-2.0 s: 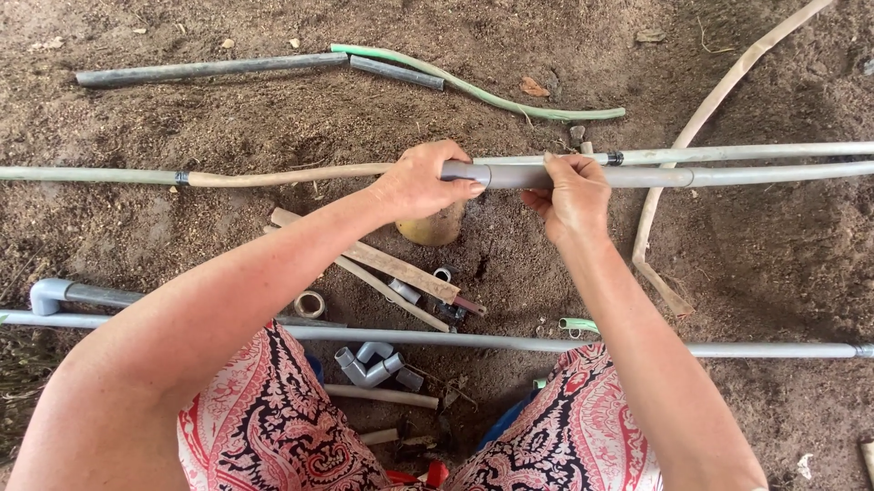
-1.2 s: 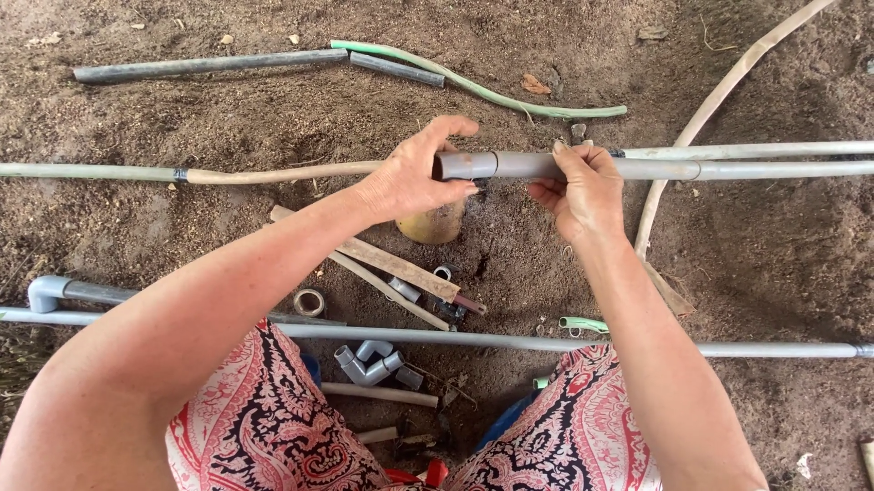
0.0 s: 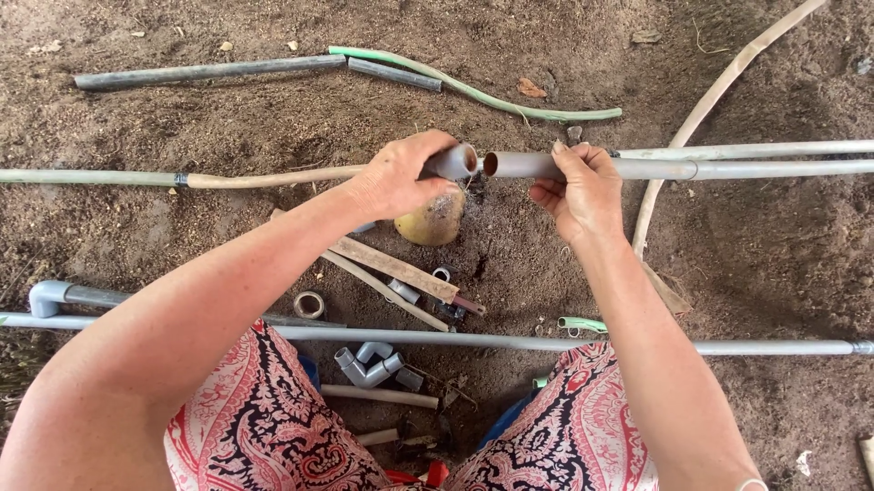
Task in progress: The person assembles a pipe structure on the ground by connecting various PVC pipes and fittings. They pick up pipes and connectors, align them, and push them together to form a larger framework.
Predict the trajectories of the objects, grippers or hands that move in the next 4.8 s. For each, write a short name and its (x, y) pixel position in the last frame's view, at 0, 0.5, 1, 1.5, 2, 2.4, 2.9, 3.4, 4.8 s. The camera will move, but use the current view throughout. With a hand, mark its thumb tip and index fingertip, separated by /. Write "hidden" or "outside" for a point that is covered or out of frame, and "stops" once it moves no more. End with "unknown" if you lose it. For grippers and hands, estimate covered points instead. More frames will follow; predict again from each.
long grey PVC pipe with socket end: (681, 169) (684, 170) (685, 166) (689, 161) (689, 167) (701, 161) (713, 164) (711, 164) (678, 177)
grey straight PVC reducer coupling: (451, 162) (463, 172) (462, 164) (464, 159) (471, 159) (484, 151) (499, 157) (510, 164) (344, 280)
left hand: (453, 191)/(453, 153) (469, 187)/(470, 156) (469, 179)/(469, 155) (473, 171)/(475, 142) (481, 178)/(482, 149) (492, 170)/(485, 140) (505, 175)/(504, 143) (515, 184)/(525, 146) (335, 277)/(342, 271)
right hand: (555, 144)/(574, 153) (554, 144)/(571, 154) (552, 143)/(570, 150) (553, 138)/(571, 147) (556, 143)/(575, 151) (577, 132)/(591, 159) (563, 127)/(567, 150) (561, 136)/(559, 154) (572, 141)/(559, 156)

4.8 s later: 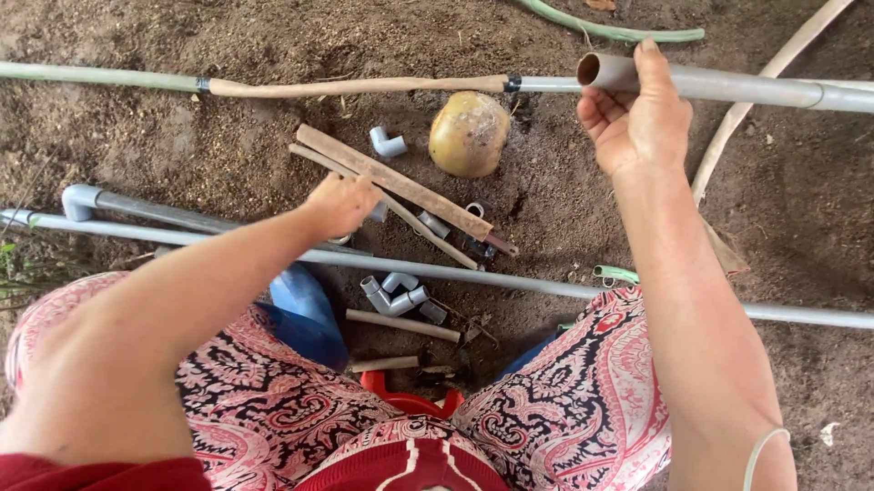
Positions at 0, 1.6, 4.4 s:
long grey PVC pipe with socket end: (778, 91) (813, 94) (789, 89)
grey PVC elbow: (397, 281) (397, 281) (456, 169)
left hand: (361, 205)/(369, 200) (441, 226)/(458, 217) (457, 185)/(456, 158)
right hand: (643, 42)/(623, 65) (631, 43)/(610, 60) (625, 38)/(629, 45)

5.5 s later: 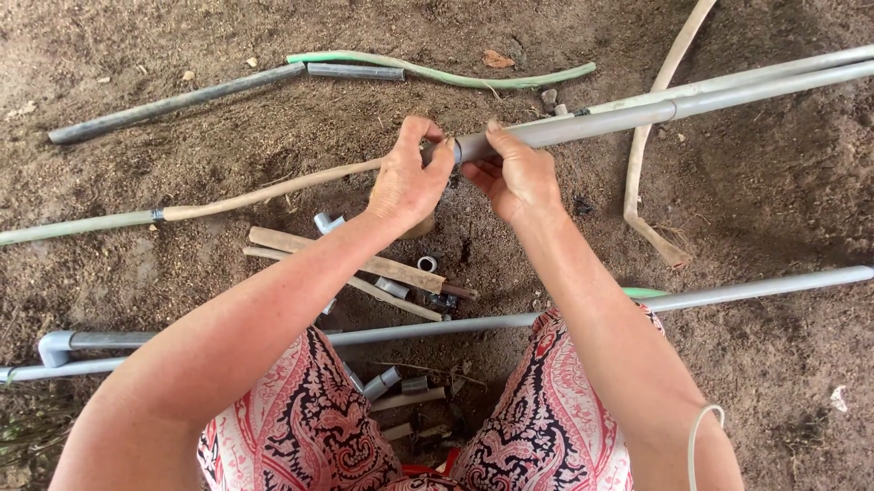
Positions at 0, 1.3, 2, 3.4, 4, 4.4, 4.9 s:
long grey PVC pipe with socket end: (664, 110) (662, 106) (663, 104) (627, 139) (608, 159) (597, 163) (594, 164)
grey PVC elbow: (440, 153) (434, 135) (429, 130) (419, 179) (290, 279) (273, 277) (272, 279)
left hand: (447, 147)/(442, 141) (445, 111)/(438, 115) (451, 142)/(425, 118) (433, 189)/(427, 171) (290, 290)/(292, 268) (264, 278)/(271, 266) (365, 351)/(372, 348)
right hand: (486, 120)/(490, 138) (483, 113)/(487, 133) (484, 109)/(491, 130) (492, 192)/(480, 185) (507, 216)/(493, 210) (505, 215)/(498, 206) (500, 212)/(492, 192)

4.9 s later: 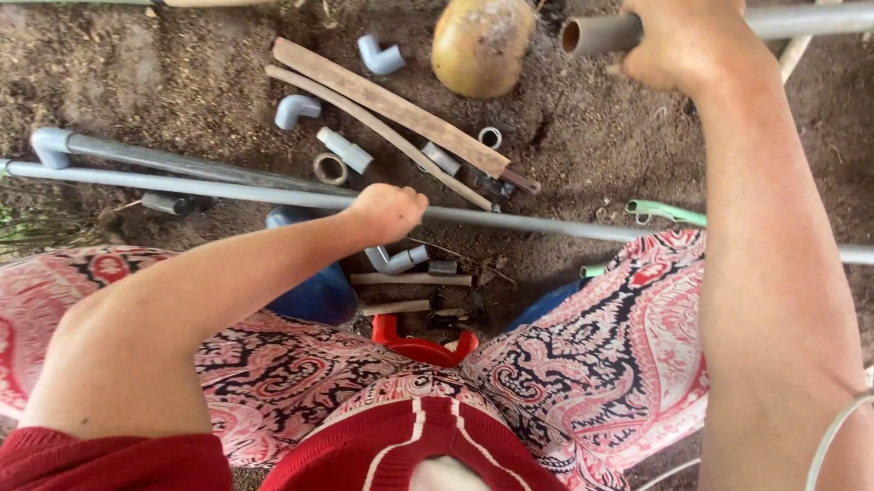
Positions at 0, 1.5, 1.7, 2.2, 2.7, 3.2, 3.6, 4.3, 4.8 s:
long grey PVC pipe with socket end: (813, 19) (866, 17) outside outside outside outside outside outside outside
large grey PVC elbow with pipe stubs: (391, 262) (435, 232) (467, 171) outside outside (495, 2) outside (499, 3) (497, 13)
left hand: (394, 219)/(402, 216) (430, 255)/(431, 231) (464, 215)/(475, 154) outside outside outside outside (567, 10)/outside outside
right hand: (622, 74)/(617, 42) (606, 84)/(597, 68) (606, 84)/(595, 66) (620, 56)/(605, 55) (632, 35)/(610, 8) (627, 29)/(609, 2) (635, 27)/outside (631, 23)/outside (628, 31)/outside

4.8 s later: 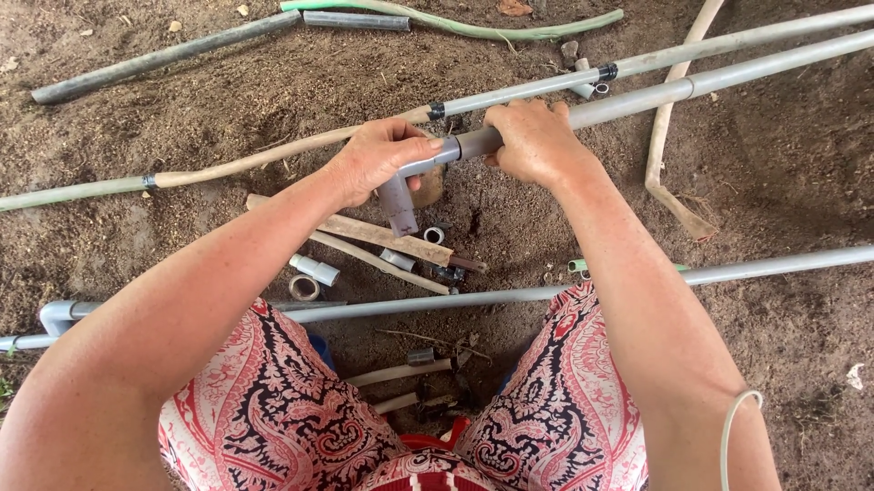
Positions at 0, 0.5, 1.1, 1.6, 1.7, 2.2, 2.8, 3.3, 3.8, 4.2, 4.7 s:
long grey PVC pipe with socket end: (677, 90) (679, 87) (673, 90) (646, 115) (648, 117) (650, 123) (594, 140) (631, 132) (659, 118) (664, 114) (672, 99)
large grey PVC elbow with pipe stubs: (404, 175) (403, 173) (401, 171) (373, 251) (352, 275) (338, 276) (323, 274) stops
short dark grey pipe piece: (419, 356) (419, 356) (419, 356) (419, 356) (419, 356) (419, 356) (419, 356) (432, 366) (400, 278) (369, 194) (380, 159)
left hand: (445, 145)/(429, 148) (441, 140)/(427, 149) (443, 138)/(430, 148) (408, 254)/(401, 224) (385, 275)/(380, 251) (345, 268)/(349, 260) (420, 349)/(419, 353) (418, 360)/(424, 358) (406, 255)/(411, 221) (371, 217)/(376, 181) (398, 184)/(392, 148)
right hand: (503, 158)/(486, 140) (501, 155)/(483, 138) (493, 154)/(482, 142) (500, 181)/(491, 166) (503, 181)/(493, 168) (499, 183)/(493, 167) (508, 172)/(508, 159) (503, 177)/(495, 158) (500, 177)/(492, 170) (501, 181)/(495, 169) (497, 166)/(486, 146)

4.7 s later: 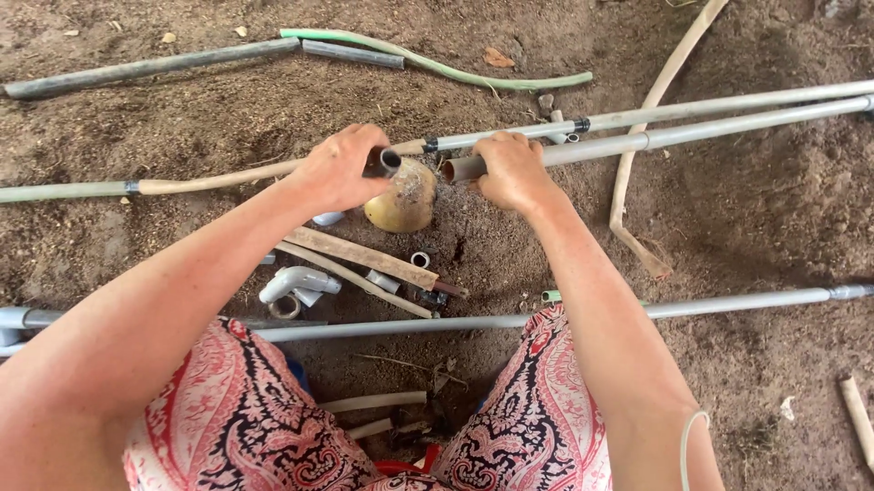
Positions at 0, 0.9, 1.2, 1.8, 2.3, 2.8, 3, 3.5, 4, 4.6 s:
short dark grey pipe piece: (381, 162) (431, 145) (435, 156) (429, 161) (298, 209) (281, 194) (274, 188) stops
small blue-grey PVC elbow: (328, 217) (328, 217) (328, 217) (328, 217) (328, 217) (328, 217) (334, 212) (353, 125) (416, 160) (431, 161)
left hand: (387, 192)/(384, 157) (441, 158)/(433, 133) (447, 165)/(436, 146) (440, 174)/(432, 153) (295, 218)/(301, 203) (324, 229)/(315, 203) (332, 230)/(323, 206) (348, 154)/(350, 115) (417, 177)/(411, 155) (434, 172)/(424, 150)
right hand: (482, 185)/(473, 166) (473, 177)/(469, 150) (473, 176)/(468, 146) (474, 174)/(464, 150) (475, 185)/(467, 170) (473, 185)/(464, 167) (473, 186)/(463, 169) (471, 182)/(464, 160) (468, 180)/(465, 155) (463, 181)/(460, 153)

